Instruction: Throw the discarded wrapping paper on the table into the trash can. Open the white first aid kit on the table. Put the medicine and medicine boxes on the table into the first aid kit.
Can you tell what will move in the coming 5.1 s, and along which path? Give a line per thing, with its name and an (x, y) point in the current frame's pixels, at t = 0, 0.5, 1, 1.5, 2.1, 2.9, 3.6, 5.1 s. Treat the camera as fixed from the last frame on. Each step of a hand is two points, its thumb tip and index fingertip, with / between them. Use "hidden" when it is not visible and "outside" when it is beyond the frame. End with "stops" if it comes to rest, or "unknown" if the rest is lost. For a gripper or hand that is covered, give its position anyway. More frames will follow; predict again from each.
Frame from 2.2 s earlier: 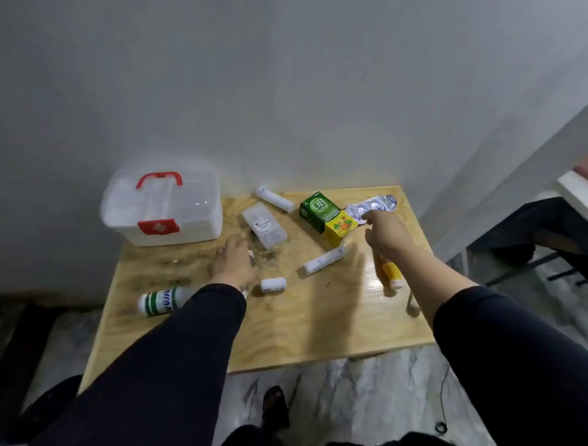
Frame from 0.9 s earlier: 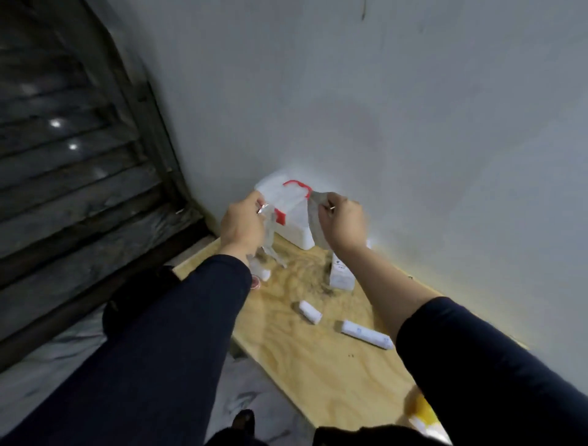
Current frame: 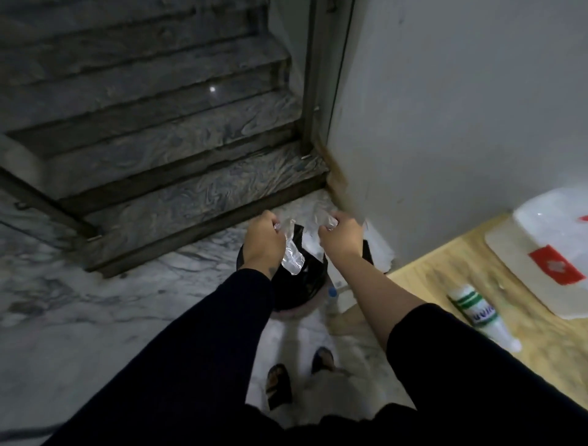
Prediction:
white first aid kit with clear lid: (551, 250) (551, 250) (551, 250) (551, 250) (551, 250) (564, 273) outside outside
crumpled silver wrapper: (291, 250) (278, 232) hidden hidden hidden hidden hidden hidden
silver foil wrapper: (326, 220) (289, 229) hidden hidden hidden hidden hidden hidden
left hand: (276, 228)/(276, 226) (272, 224)/(268, 218) (295, 198)/(298, 186) (464, 196)/(483, 179) (528, 238)/(585, 207) (530, 253)/(580, 227) outside outside
right hand: (325, 227)/(326, 216) (294, 227)/(297, 225) (318, 210)/(327, 203) (492, 232)/(514, 218) (559, 271)/outside (537, 316)/(558, 285) outside outside

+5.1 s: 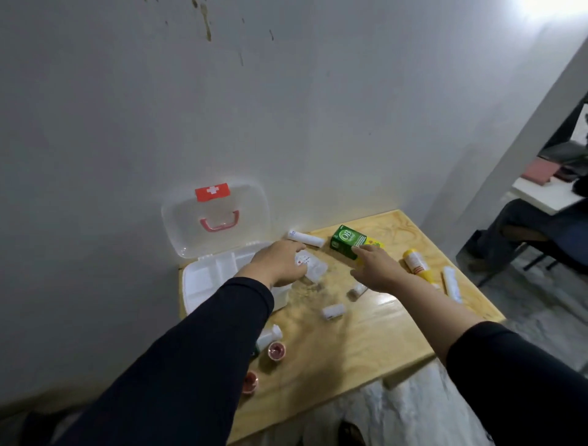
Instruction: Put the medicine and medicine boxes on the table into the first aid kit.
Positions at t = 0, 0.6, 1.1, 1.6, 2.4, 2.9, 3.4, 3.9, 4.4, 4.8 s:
green and yellow medicine box: (354, 243) (358, 241) (337, 213) (275, 252) (244, 280) (244, 288) stops
clear plastic bottle: (312, 267) (312, 267) (312, 267) (312, 267) (312, 267) (301, 260) (309, 246) (265, 263) (246, 272) (240, 271)
left hand: (303, 262)/(305, 242) (336, 267)/(328, 257) (302, 249)/(289, 232) (248, 294)/(210, 277) (241, 299)/(204, 277) stops
right hand: (350, 270)/(353, 246) (371, 258)/(374, 240) (352, 227)/(351, 199) (280, 255)/(275, 220) (250, 288)/(248, 269) (304, 269)/(318, 259) (316, 263)/(326, 246) (281, 270)/(278, 249) (264, 273)/(258, 265) (248, 274)/(250, 249)

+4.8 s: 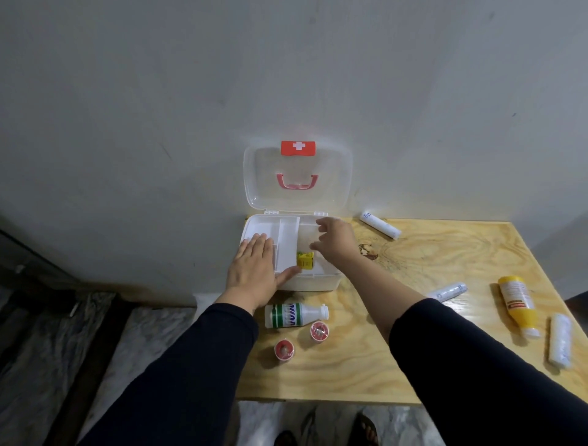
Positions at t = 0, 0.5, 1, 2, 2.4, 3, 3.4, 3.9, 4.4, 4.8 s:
white bottle with green label: (296, 315) (296, 315) (302, 304) (327, 236) (326, 238) (329, 231) stops
yellow bottle with white cap: (519, 304) (519, 304) (519, 304) (519, 304) (519, 304) (519, 304) (531, 301) (543, 276) (488, 226) (360, 216)
left hand: (298, 265)/(268, 234) (293, 259)/(265, 230) (291, 264)/(264, 234) (295, 264)/(264, 232) (294, 264)/(266, 234) (439, 258)/(430, 243) (507, 298)/(490, 281) (502, 287)/(482, 272) (455, 243)/(439, 227) (334, 241)/(323, 221)
right hand: (312, 245)/(320, 219) (334, 306)/(331, 290) (331, 306)/(327, 288) (333, 219)/(334, 206) (332, 227)/(334, 206) (500, 280)/(497, 267) (535, 319)/(545, 305) (557, 279)/(554, 268) (500, 200)/(496, 190) (369, 189)/(370, 175)

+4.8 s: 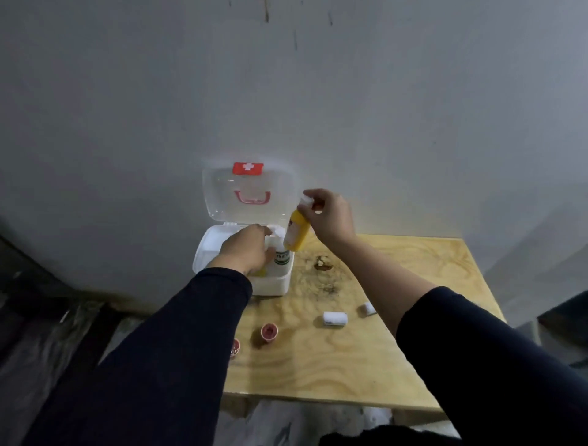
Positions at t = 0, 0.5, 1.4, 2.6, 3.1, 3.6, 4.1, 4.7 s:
yellow bottle with white cap: (298, 227) (276, 261) (280, 255) stops
long white bandage roll: (368, 309) (368, 309) (368, 309) (383, 308) (331, 237) (239, 236) (248, 249) hidden
long white bandage roll: (487, 349) (487, 349) (487, 349) hidden (340, 234) (249, 232) (251, 253) hidden
left hand: (275, 248)/(271, 232) (263, 269)/(253, 240) (348, 261)/(358, 252) (355, 293)/(346, 284) (307, 266)/(305, 256) (232, 269)/(226, 244) (235, 272)/(229, 252) (234, 273)/(227, 259)
right hand: (302, 204)/(307, 192) (280, 251)/(280, 240) (400, 281)/(407, 270) (398, 308)/(381, 304) (328, 236)/(343, 250) (240, 236)/(248, 235) (244, 248)/(252, 240) (252, 252)/(256, 236)

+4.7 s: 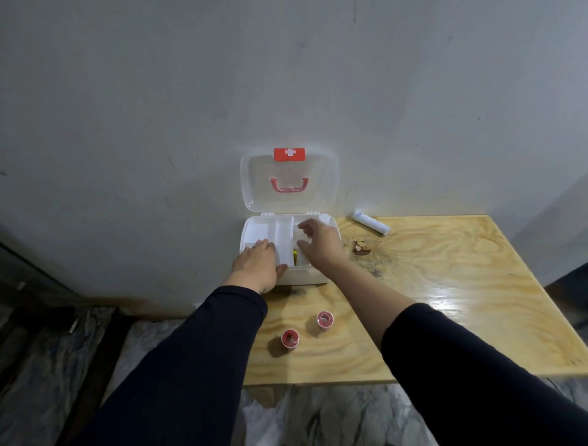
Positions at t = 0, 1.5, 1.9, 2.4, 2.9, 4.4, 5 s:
long white bandage roll: (370, 222) (360, 213) (359, 220) (342, 188) (283, 240) stops
short white bandage roll: hidden hidden hidden (336, 185) hidden (260, 252) (260, 252)
small red tape roll: (290, 338) (290, 338) (290, 338) (290, 338) (290, 338) (291, 338) (296, 308)
left hand: (285, 263)/(272, 250) (294, 235)/(282, 220) (293, 236)/(281, 219) (282, 243)/(274, 228) (264, 261)/(239, 235) (267, 360)/(266, 338) (257, 352)/(258, 318)
right hand: (302, 240)/(302, 224) (372, 212)/(366, 208) (376, 223)/(368, 222) (335, 181)/(342, 196) (279, 226)/(290, 228) (283, 351)/(288, 322) (301, 318)/(293, 302)

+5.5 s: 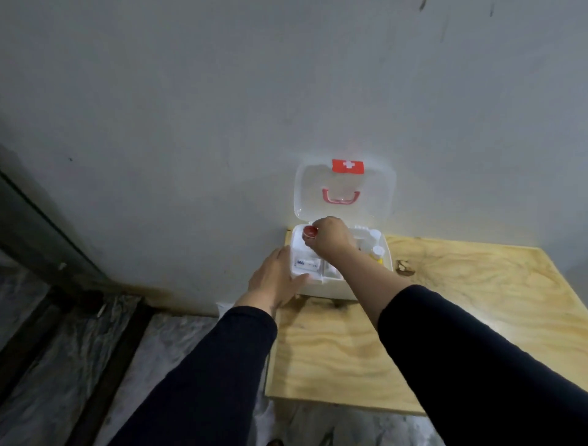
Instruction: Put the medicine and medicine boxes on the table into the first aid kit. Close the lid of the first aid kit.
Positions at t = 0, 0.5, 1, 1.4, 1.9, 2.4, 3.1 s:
white first aid kit with clear lid: (342, 239) (342, 239) (342, 239) (342, 239) (338, 248) (342, 260) (338, 251)
left hand: (310, 274)/(304, 264) (315, 275)/(310, 239) (324, 277)/(305, 240) (326, 279)/(308, 248) (317, 217)/(288, 193) (336, 268)/(323, 239) (334, 266)/(325, 225)
right hand: (311, 231)/(318, 242) (303, 233)/(311, 223) (341, 193)/(338, 180) (365, 179)/(360, 162) (367, 217)/(365, 208) (358, 286)/(356, 279) (350, 273)/(364, 235)

